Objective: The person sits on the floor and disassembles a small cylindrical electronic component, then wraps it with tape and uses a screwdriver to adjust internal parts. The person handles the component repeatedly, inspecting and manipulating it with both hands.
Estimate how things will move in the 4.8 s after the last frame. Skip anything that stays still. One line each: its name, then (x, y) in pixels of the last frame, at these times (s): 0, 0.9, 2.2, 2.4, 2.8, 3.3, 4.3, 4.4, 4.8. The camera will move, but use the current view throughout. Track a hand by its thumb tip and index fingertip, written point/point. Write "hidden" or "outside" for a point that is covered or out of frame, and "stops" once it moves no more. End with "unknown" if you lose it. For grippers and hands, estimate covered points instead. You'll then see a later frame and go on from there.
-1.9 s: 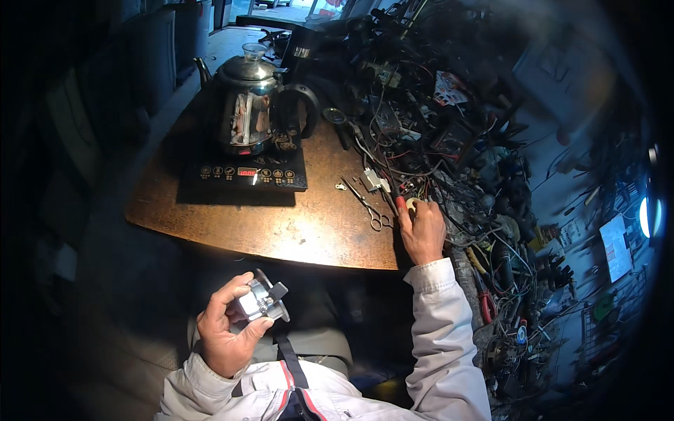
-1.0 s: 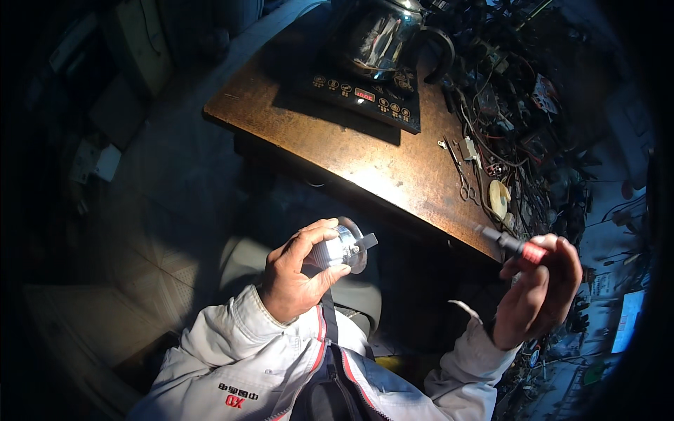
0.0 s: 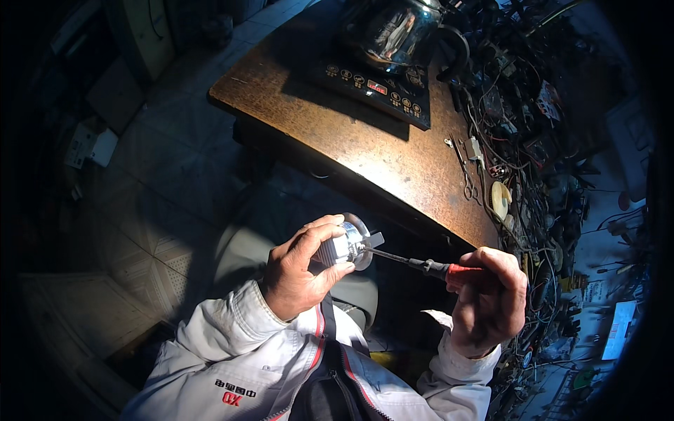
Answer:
red and black screwdriver: (440, 270) (438, 260) (432, 260) (432, 260) (432, 263) stops
right hand: (463, 289)/(484, 252) (463, 264)/(480, 238) (427, 272)/(462, 234) (426, 276)/(464, 232) (430, 278)/(464, 235) (429, 267)/(459, 247) (432, 281)/(454, 250) (432, 274)/(453, 249) (423, 282)/(455, 245)

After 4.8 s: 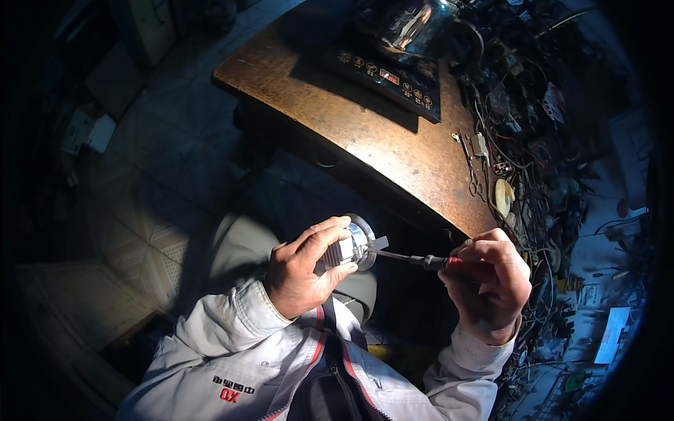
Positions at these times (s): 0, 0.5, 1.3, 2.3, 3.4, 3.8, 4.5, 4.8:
silver cylindrical downlight with spring clips: (352, 244) (353, 246) (335, 234) (319, 253) (306, 259) stops
red and black screwdriver: (442, 263) (455, 262) (386, 257) (358, 262) (334, 270) (332, 272) (339, 282) (327, 283)
left hand: (348, 266)/(344, 232) (352, 263)/(345, 227) (303, 222)/(334, 231) (310, 242)/(307, 219) (289, 245)/(293, 227) (288, 244)/(294, 228) (310, 286)/(297, 232) (305, 283)/(293, 237)
right hand: (431, 278)/(465, 241) (462, 261)/(497, 247) (354, 253)/(361, 240) (332, 258)/(336, 253) (306, 280)/(319, 254) (304, 282)/(317, 255) (310, 288)/(323, 257) (303, 284)/(318, 255)

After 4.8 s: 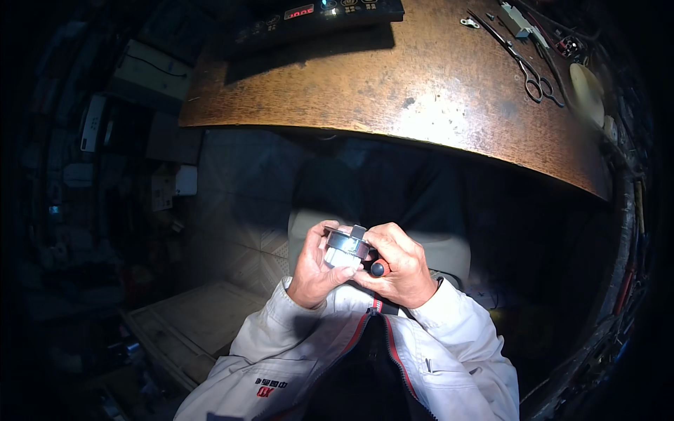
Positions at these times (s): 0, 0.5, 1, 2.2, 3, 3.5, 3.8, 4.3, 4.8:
silver cylindrical downlight with spring clips: (347, 247) (346, 259) (348, 259) (349, 269) (347, 266) (347, 267) (346, 265) (341, 247) (324, 189)
red and black screwdriver: (379, 267) (376, 272) (383, 280) (394, 271) (390, 269) (390, 267) (391, 264) (475, 260) (550, 139)
left hand: (352, 271)/(338, 222) (346, 281)/(341, 240) (344, 273)/(340, 259) (345, 281)/(337, 248) (346, 279)/(338, 250) (348, 282)/(339, 251) (347, 283)/(338, 250) (341, 267)/(321, 233) (334, 220)/(290, 157)
right hand: (354, 271)/(360, 238) (359, 271)/(356, 245) (357, 276)/(371, 242) (360, 290)/(364, 250) (362, 264)/(362, 252) (363, 263)/(362, 251) (363, 261)/(363, 250) (440, 253)/(442, 231) (539, 124)/(550, 112)

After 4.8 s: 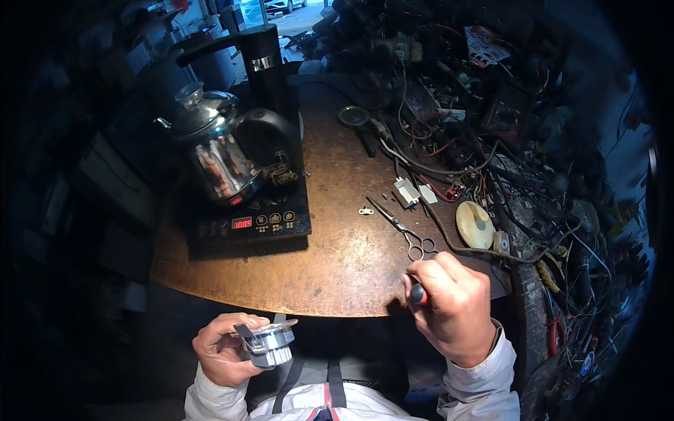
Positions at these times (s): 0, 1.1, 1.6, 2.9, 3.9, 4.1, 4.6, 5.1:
silver cylindrical downlight with spring clips: (270, 344) (247, 367) (248, 363) (232, 260) (242, 267) (250, 262) (247, 272) (302, 395)
red and black screwdriver: (418, 293) (281, 213) (283, 181) (393, 239) (380, 208) (384, 210) (388, 223) (336, 395)
left hand: (280, 362)/(245, 326) (252, 390)/(230, 351) (255, 386)/(230, 346) (240, 287)/(216, 245) (247, 291)/(224, 252) (257, 288)/(232, 248) (257, 308)/(229, 263) (310, 413)/(293, 382)
right hand: (411, 284)/(415, 277) (290, 219)/(289, 215) (287, 186)/(291, 181) (391, 240)/(398, 235) (376, 218)/(371, 205) (382, 218)/(377, 209) (384, 231)/(373, 216) (316, 398)/(314, 392)

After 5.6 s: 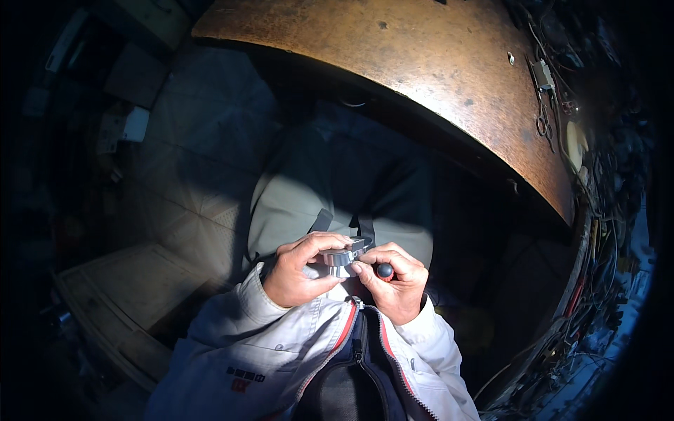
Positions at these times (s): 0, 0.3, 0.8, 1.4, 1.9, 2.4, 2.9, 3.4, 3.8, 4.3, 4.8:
silver cylindrical downlight with spring clips: (343, 258) (346, 257) (350, 255) (356, 255) stops
red and black screwdriver: (384, 272) (386, 269) (390, 271) (394, 278) (395, 277) (399, 278) (390, 285) (390, 285) (397, 280) (405, 275) (427, 273)
left hand: (339, 277)/(343, 245) (339, 272)/(348, 246) (344, 270)/(349, 246) (352, 275)/(350, 252) (354, 277)/(350, 252) (356, 277)/(350, 250) (352, 273)/(355, 250) (353, 275)/(356, 255) (353, 275)/(356, 254) (353, 274)/(357, 254) (353, 278)/(354, 238)
right hand: (352, 267)/(360, 259) (355, 266)/(362, 257) (362, 264)/(367, 255) (363, 268)/(373, 259) (363, 269)/(375, 257) (365, 269)/(374, 258) (379, 272)/(372, 260) (386, 275)/(375, 266) (376, 269)/(377, 264) (373, 267)/(384, 264) (409, 267)/(411, 260)

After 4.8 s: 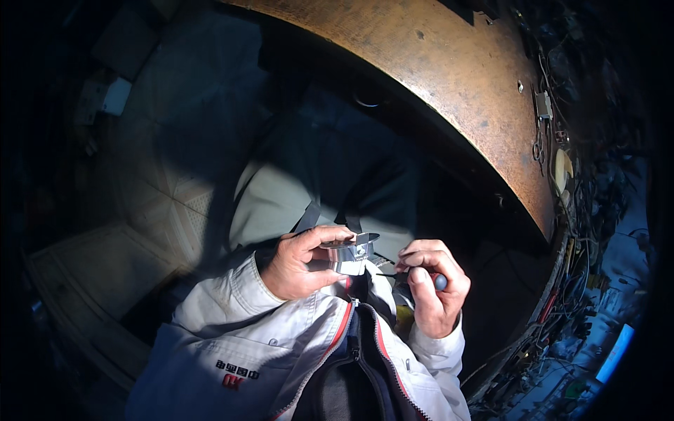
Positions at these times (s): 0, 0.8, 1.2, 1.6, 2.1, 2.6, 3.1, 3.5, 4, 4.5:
silver cylindrical downlight with spring clips: (351, 254) (349, 253) (348, 256) (347, 253) (345, 253) (343, 257) (338, 267) stops
red and black screwdriver: (423, 276) (435, 290) (433, 286) (433, 286) (433, 281) (432, 277) (409, 282) (409, 281) stops
left hand: (344, 277)/(350, 237) (341, 275)/(347, 237) (343, 273)/(350, 240) (339, 267)/(347, 241) (339, 267)/(345, 239) (345, 274)/(346, 243) (342, 287)/(347, 253) stops
right hand: (406, 269)/(407, 263) (462, 323)/(458, 292) (437, 311)/(481, 275) (419, 293)/(465, 286) (430, 293)/(464, 273) (422, 284)/(455, 267) (407, 288)/(435, 281) (407, 284)/(435, 273) (410, 289)/(427, 273) (406, 286)/(420, 274)

